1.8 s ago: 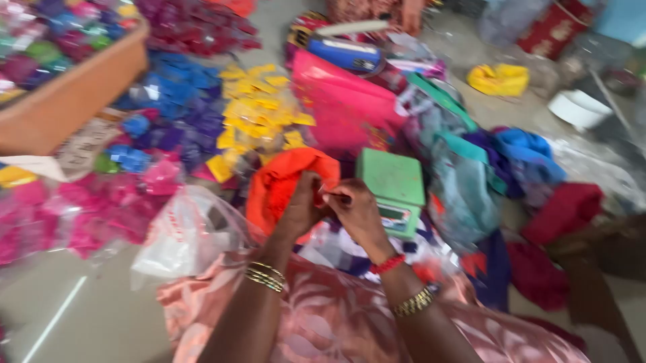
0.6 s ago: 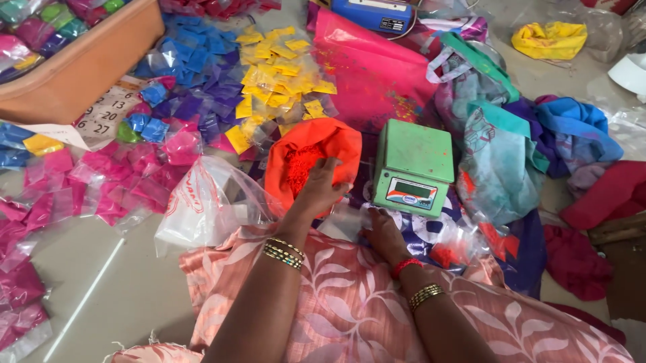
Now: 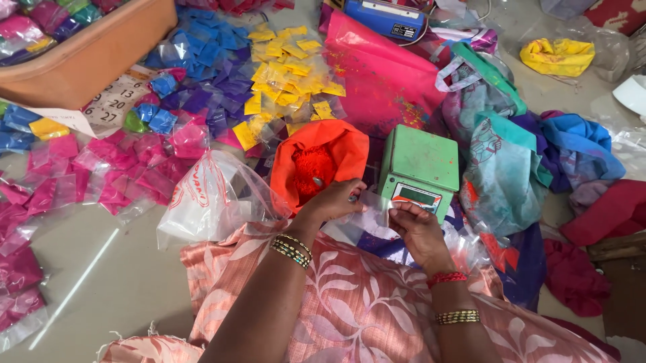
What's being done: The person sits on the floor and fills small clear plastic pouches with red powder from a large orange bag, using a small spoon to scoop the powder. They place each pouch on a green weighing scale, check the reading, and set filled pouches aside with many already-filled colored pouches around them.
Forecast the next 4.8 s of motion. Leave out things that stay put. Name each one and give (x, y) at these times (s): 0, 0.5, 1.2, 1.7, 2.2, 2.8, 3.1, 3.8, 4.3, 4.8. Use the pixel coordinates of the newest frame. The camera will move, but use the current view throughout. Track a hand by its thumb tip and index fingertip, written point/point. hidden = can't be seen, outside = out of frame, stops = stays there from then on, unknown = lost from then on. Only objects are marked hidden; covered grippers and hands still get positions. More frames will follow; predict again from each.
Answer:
small clear plastic pouch: (374, 209) (379, 209) (387, 212) (385, 219) (385, 217) (391, 214) (393, 217) (398, 227) (402, 211) (380, 183)
left hand: (366, 210)/(365, 189) (371, 207)/(372, 194) (389, 224)/(385, 200) (380, 202)/(377, 198) (383, 217)/(380, 196) (384, 218)/(382, 198) (381, 217)/(381, 192) (402, 254)/(410, 201) (401, 235)/(402, 197) (381, 201)/(377, 176)
right hand: (396, 213)/(394, 206) (400, 211)/(401, 205) (393, 212)/(398, 205) (389, 210)/(395, 207) (393, 214)/(391, 211) (393, 217)/(396, 217) (404, 217)/(409, 213) (407, 222)/(402, 222) (398, 219)/(404, 206) (398, 184)/(405, 173)

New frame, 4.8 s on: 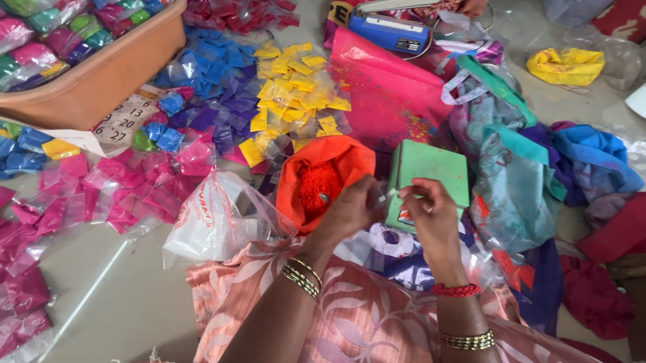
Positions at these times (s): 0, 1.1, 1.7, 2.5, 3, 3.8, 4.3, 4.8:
small metal spoon: (326, 199) (347, 186) (350, 191) (368, 161) (342, 158) (340, 196) (372, 164) (344, 162)
small clear plastic pouch: (385, 195) (306, 154) (309, 158) (319, 168) (318, 167) (317, 161) (318, 167) (321, 167)
left hand: (386, 212)/(380, 188) (329, 165)/(308, 147) (325, 172)/(306, 152) (332, 184)/(315, 159) (333, 183)/(319, 160) (331, 177)/(312, 154) (332, 182)/(308, 152) (334, 185)/(315, 155)
right hand: (402, 196)/(408, 185) (351, 185)/(348, 178) (365, 192)/(359, 188) (394, 164)/(387, 160) (364, 170)/(356, 157) (349, 194)/(343, 191) (394, 169)/(390, 166) (364, 166)/(358, 157)

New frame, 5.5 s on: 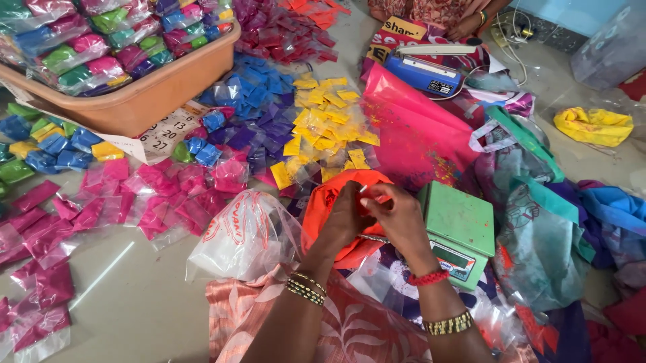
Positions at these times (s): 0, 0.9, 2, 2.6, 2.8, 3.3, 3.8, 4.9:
small clear plastic pouch: (364, 201) (425, 251) (473, 285) (574, 347) stops
small clear plastic pouch: hidden hidden hidden hidden (401, 274) (418, 274) (421, 276) (418, 271)
left hand: (375, 216)/(359, 188) (406, 235)/(412, 229) (406, 263)/(410, 253) (389, 235)/(392, 232) (396, 240)/(399, 237) (402, 260)/(395, 242) (408, 263)/(405, 268) (424, 267)/(414, 255)
right hand: (368, 198)/(373, 187) (447, 248)/(441, 240) (486, 284)/(484, 281) (427, 282)/(427, 275) (402, 288)/(410, 274) (442, 273)/(440, 270) (444, 273)/(444, 258) (419, 280)/(421, 269)

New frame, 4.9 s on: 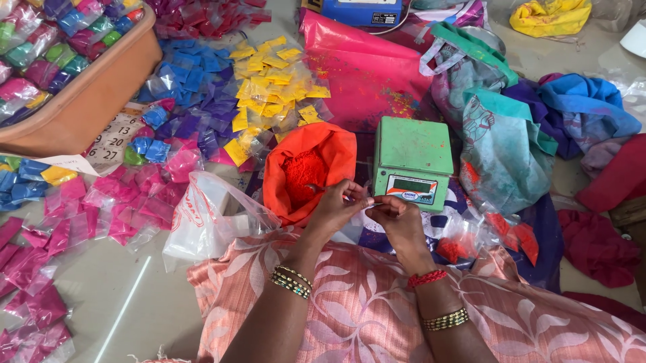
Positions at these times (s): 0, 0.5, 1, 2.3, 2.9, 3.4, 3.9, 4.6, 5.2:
small clear plastic pouch: (367, 206) (369, 200) (364, 216) (381, 206) (385, 212) (389, 210) (383, 208) (372, 187) (310, 152)
left hand: (371, 200)/(362, 193) (370, 204)/(367, 202) (364, 199)/(365, 203) (376, 212)/(373, 203) (385, 225)/(380, 202) (390, 229)/(386, 197) (387, 223)/(380, 189) (373, 203)/(366, 172) (320, 166)/(303, 147)
right hand: (369, 214)/(369, 203) (371, 210)/(375, 200) (368, 213)/(370, 208) (392, 203)/(392, 183) (397, 206)/(393, 197) (389, 212)/(391, 207) (388, 207)/(380, 203) (370, 190)/(370, 188) (336, 189)/(342, 180)

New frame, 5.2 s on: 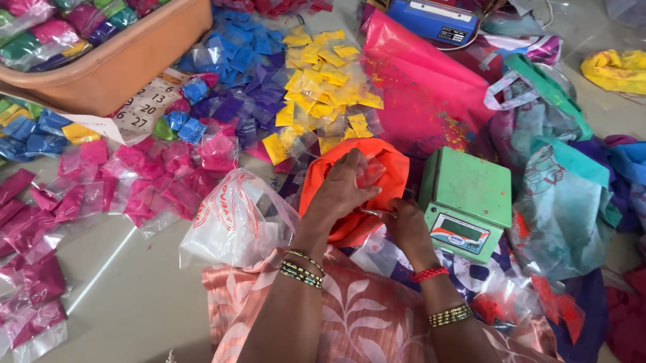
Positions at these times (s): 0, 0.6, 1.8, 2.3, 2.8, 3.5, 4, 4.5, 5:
small metal spoon: (376, 213) (381, 218) (371, 213) (411, 185) (403, 173) (392, 196) (355, 193) stops
small clear plastic pouch: (369, 173) (388, 187) (363, 166) (360, 176) (358, 184) (354, 180) (425, 230) (585, 283) (583, 317)
left hand: (378, 191)/(363, 166) (386, 206)/(376, 171) (367, 177)/(347, 154) (365, 187)/(346, 161) (368, 192)/(352, 165) (368, 194)/(352, 166) (402, 221)/(397, 193) (400, 225)/(392, 186) (398, 220)/(389, 189)
right hand: (381, 214)/(390, 206) (413, 186)/(411, 177) (378, 212)/(373, 208) (430, 190)/(427, 186) (432, 175)/(425, 173) (412, 201)/(409, 192) (405, 220)/(409, 216) (576, 281)/(582, 285) (377, 246)/(381, 227)

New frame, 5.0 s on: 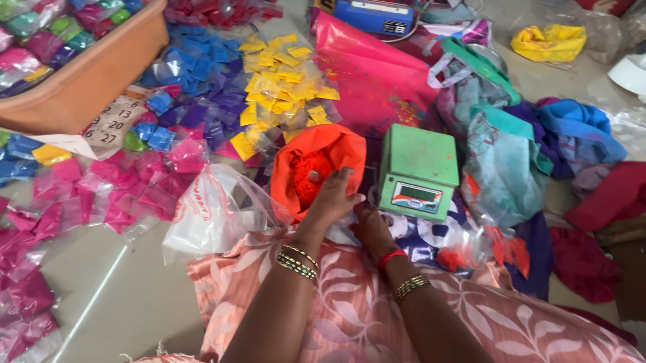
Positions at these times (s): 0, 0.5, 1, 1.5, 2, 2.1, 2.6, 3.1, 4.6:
small clear plastic pouch: (345, 228) (358, 219) (380, 207) (376, 199) (380, 207) (379, 211) (380, 212) (375, 217) (406, 221)
left hand: (362, 197)/(351, 170) (359, 191)/(350, 172) (375, 197)/(373, 189) (369, 193)/(369, 196) (387, 210)/(379, 190) (388, 214)/(382, 196) (387, 211)/(384, 206) (383, 210)/(380, 204) (392, 241)/(411, 202)
right hand: (350, 226)/(351, 208) (379, 219)/(371, 214) (399, 210)/(399, 204) (395, 214)/(393, 206) (386, 219)/(383, 214) (380, 223)/(376, 217) (381, 225)/(382, 220) (383, 221)/(384, 218) (399, 224)/(395, 223)

